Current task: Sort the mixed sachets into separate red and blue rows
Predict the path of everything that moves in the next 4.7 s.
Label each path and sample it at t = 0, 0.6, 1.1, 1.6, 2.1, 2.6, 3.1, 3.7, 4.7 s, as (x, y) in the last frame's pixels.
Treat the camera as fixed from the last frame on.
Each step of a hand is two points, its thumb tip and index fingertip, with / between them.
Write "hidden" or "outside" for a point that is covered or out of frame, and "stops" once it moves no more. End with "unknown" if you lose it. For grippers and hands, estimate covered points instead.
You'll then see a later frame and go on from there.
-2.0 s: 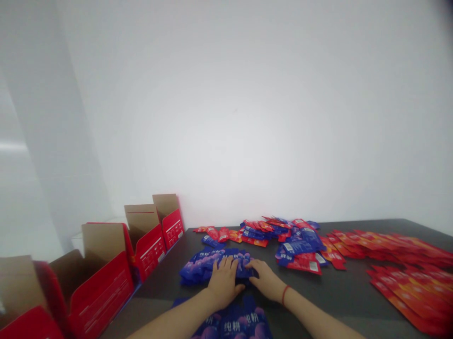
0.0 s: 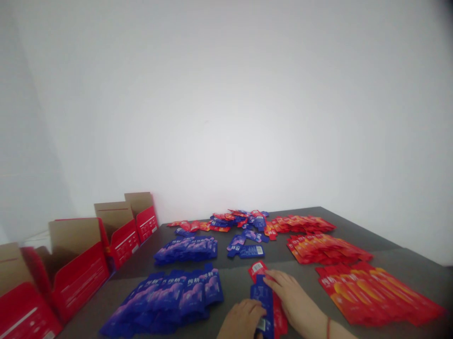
blue sachet: (263, 305) (254, 300) (220, 284) (145, 286) (136, 302) hidden hidden hidden hidden
red sachet: (262, 278) (264, 279) (273, 275) (269, 273) (269, 273) (268, 271) (269, 273) (269, 273) (265, 270)
red sachet: (279, 318) (271, 330) (281, 313) (275, 306) (276, 305) (274, 304) (284, 299) stops
row of overlapping blue sachets: (167, 299) (167, 299) (167, 299) (167, 299) (167, 299) (176, 298) (164, 303) (167, 292) (179, 280)
left hand: outside/(266, 313) (261, 328)/(265, 309) (210, 292)/(225, 270) (134, 290)/(147, 270) (136, 300)/(141, 289) (142, 319)/(155, 296) outside/(150, 295) (151, 321)/(156, 283) unknown
right hand: (274, 297)/(259, 282) (267, 308)/(256, 292) (284, 291)/(268, 279) (283, 290)/(267, 277) (280, 292)/(267, 279) (268, 302)/(262, 279) outside/(184, 282) (179, 324)/(185, 277) (261, 280)/(260, 262)

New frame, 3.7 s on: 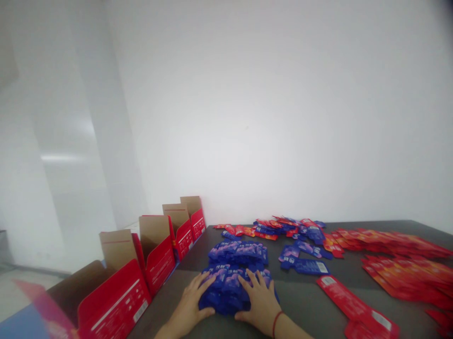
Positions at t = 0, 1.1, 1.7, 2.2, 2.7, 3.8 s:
red sachet: (341, 296) (335, 291) (352, 320) (332, 293) outside (435, 335)
red sachet: (372, 327) (372, 327) (372, 327) (372, 327) (383, 333) (384, 328)
row of overlapping blue sachets: (231, 289) (240, 279) stops
right hand: (239, 324)/(239, 278) (330, 302)/(326, 279) (334, 284)/(333, 283) (326, 297)/(322, 296) outside outside/(422, 329)

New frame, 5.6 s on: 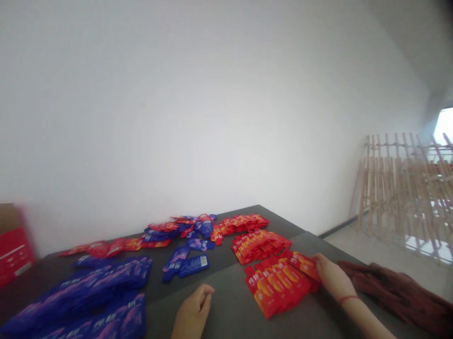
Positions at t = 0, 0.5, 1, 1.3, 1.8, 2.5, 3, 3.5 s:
blue sachet: (193, 266) (195, 267) (191, 275) (208, 296) (200, 322) (107, 322) outside hidden
blue sachet: (176, 261) (176, 261) (180, 259) (187, 269) (188, 273) (188, 273) (188, 273) (188, 268)
left hand: (208, 295)/(214, 295) (193, 274)/(182, 259) (183, 274)/(182, 268) (182, 280)/(186, 273) (181, 293)/(185, 270) (113, 309)/(108, 296) outside outside/(58, 337)
right hand: (317, 262)/(311, 263) (231, 279)/(221, 264) (202, 277)/(196, 282) (212, 286)/(204, 290) (192, 320)/(195, 319) (190, 322)/(194, 333) (191, 322)/(194, 332) (174, 289)/(182, 266)

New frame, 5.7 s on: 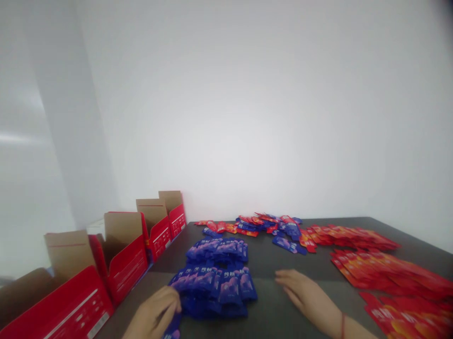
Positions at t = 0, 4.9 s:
blue sachet: (289, 245) (268, 236)
right hand: (284, 289)/(274, 283) (274, 244)/(266, 238)

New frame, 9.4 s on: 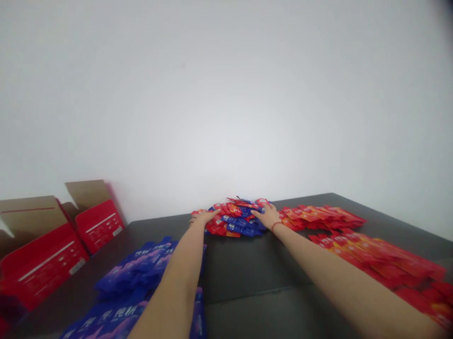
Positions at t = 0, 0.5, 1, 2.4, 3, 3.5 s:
bunch of red and blue sachets: (234, 224) (248, 240) (262, 281) (274, 322) (247, 319) (252, 313)
red sachet: hidden hidden hidden (313, 319) (313, 277) outside
left hand: (221, 209)/(207, 210) (240, 223)/(233, 219) (245, 254)/(236, 248) outside/(263, 305) outside/(300, 285) unknown
right hand: (252, 212)/(261, 205) (245, 225)/(250, 220) (253, 261)/(248, 257) outside/(315, 316) (308, 300)/(283, 306) outside/(452, 324)

